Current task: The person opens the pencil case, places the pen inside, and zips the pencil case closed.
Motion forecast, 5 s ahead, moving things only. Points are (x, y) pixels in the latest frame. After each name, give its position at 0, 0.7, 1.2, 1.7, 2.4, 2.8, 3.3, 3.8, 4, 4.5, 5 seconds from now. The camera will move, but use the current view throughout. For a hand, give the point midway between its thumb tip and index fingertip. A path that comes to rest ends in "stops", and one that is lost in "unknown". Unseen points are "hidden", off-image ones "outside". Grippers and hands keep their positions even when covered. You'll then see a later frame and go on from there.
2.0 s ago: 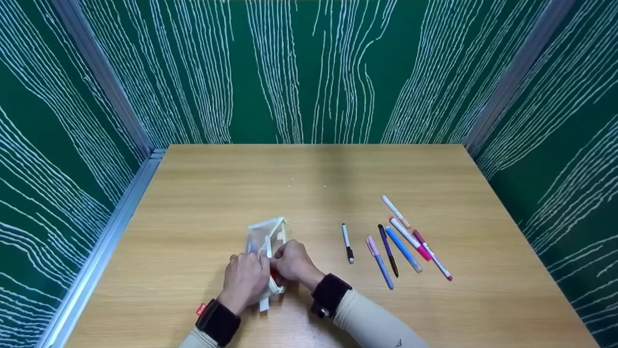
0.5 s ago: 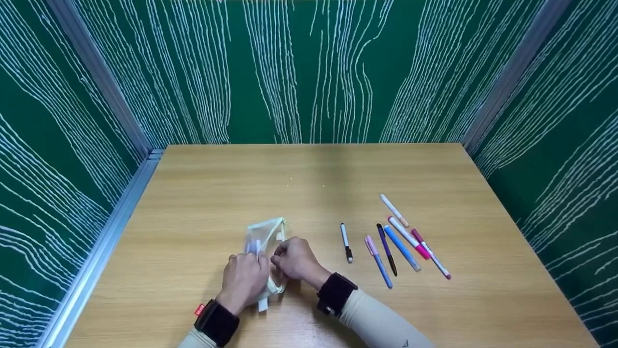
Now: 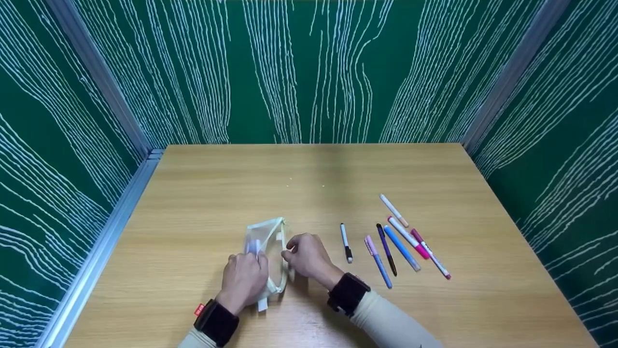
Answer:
white marker with black cap: (347, 243) (347, 243) (347, 243) (347, 243) (341, 233) (343, 234) (342, 235) (337, 235) (333, 235) (324, 239) (315, 242)
right hand: (297, 250) (318, 239) (333, 231) (357, 234) (359, 240) (360, 242) (359, 242) (351, 241) (347, 242) (335, 244) (326, 244)

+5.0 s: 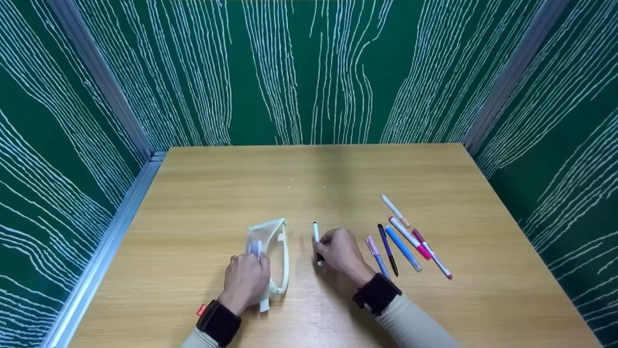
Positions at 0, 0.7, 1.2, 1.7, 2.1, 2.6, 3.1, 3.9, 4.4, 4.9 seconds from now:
white marker with black cap: (318, 243) (302, 248) (287, 253) (277, 255) (272, 255) (268, 252) hidden hidden hidden hidden
right hand: (328, 244) (313, 250) (297, 257) (287, 258) (283, 261) (280, 262) (277, 261) (288, 258) (302, 250) (324, 242)

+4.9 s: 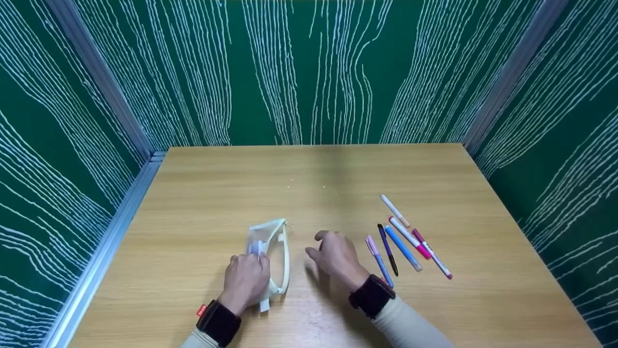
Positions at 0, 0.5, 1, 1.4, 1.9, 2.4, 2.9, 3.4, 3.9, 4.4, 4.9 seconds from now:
blue pen with pink cap: (380, 261) (380, 261) (380, 261) (380, 261) (371, 245) (370, 245) (365, 251) (353, 258) (335, 256) (312, 253) (292, 254)
right hand: (323, 242) (353, 242) (381, 246) (388, 245) (389, 244) (390, 249) (378, 246) (362, 251) (341, 243) (323, 241) (305, 242)

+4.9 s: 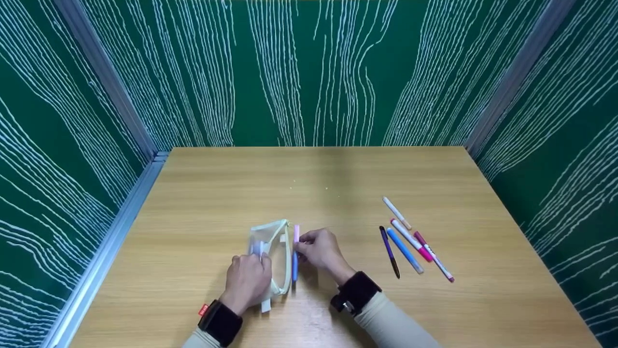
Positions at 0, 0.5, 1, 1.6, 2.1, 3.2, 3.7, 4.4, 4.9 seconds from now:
blue pen with pink cap: (295, 253) (283, 257) (277, 260) (269, 249) hidden hidden hidden hidden hidden
dark purple pen: (390, 252) (390, 252) (390, 252) (390, 252) (390, 252) (390, 252) (390, 252) (390, 252) (384, 235)
right hand: (307, 243) (294, 250) (287, 254) (280, 257) (288, 255) (340, 239) (365, 235) (402, 241) (406, 246)

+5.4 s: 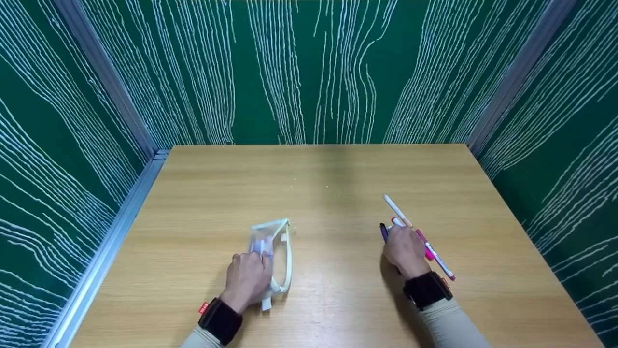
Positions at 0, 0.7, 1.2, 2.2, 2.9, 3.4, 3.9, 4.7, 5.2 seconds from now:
dark purple pen: (385, 234) (374, 246) (359, 246) (324, 248) (294, 253) (284, 256) (276, 260) stops
right hand: (406, 241) (386, 240) (369, 243) (334, 244) (305, 250) (294, 252) (290, 257) (303, 251) (329, 243)

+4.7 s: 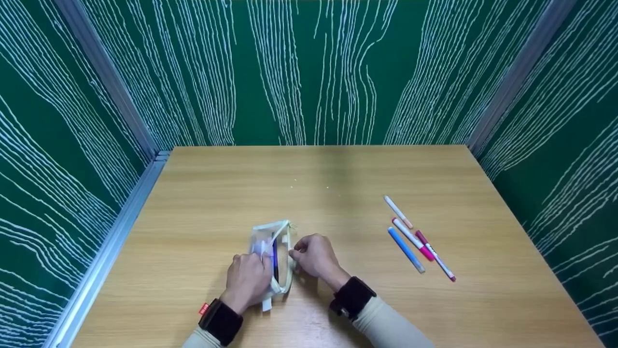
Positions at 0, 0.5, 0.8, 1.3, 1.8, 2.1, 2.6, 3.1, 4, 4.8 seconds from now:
thick light blue marker: (407, 249) (407, 249) (407, 249) (407, 249) (407, 249) (407, 249) (397, 238) (394, 238) (369, 238) (341, 244)
right hand: (303, 252) (329, 244) (343, 241) (367, 237) (405, 239) (420, 241) (423, 245) (419, 243) (381, 242) (353, 243)

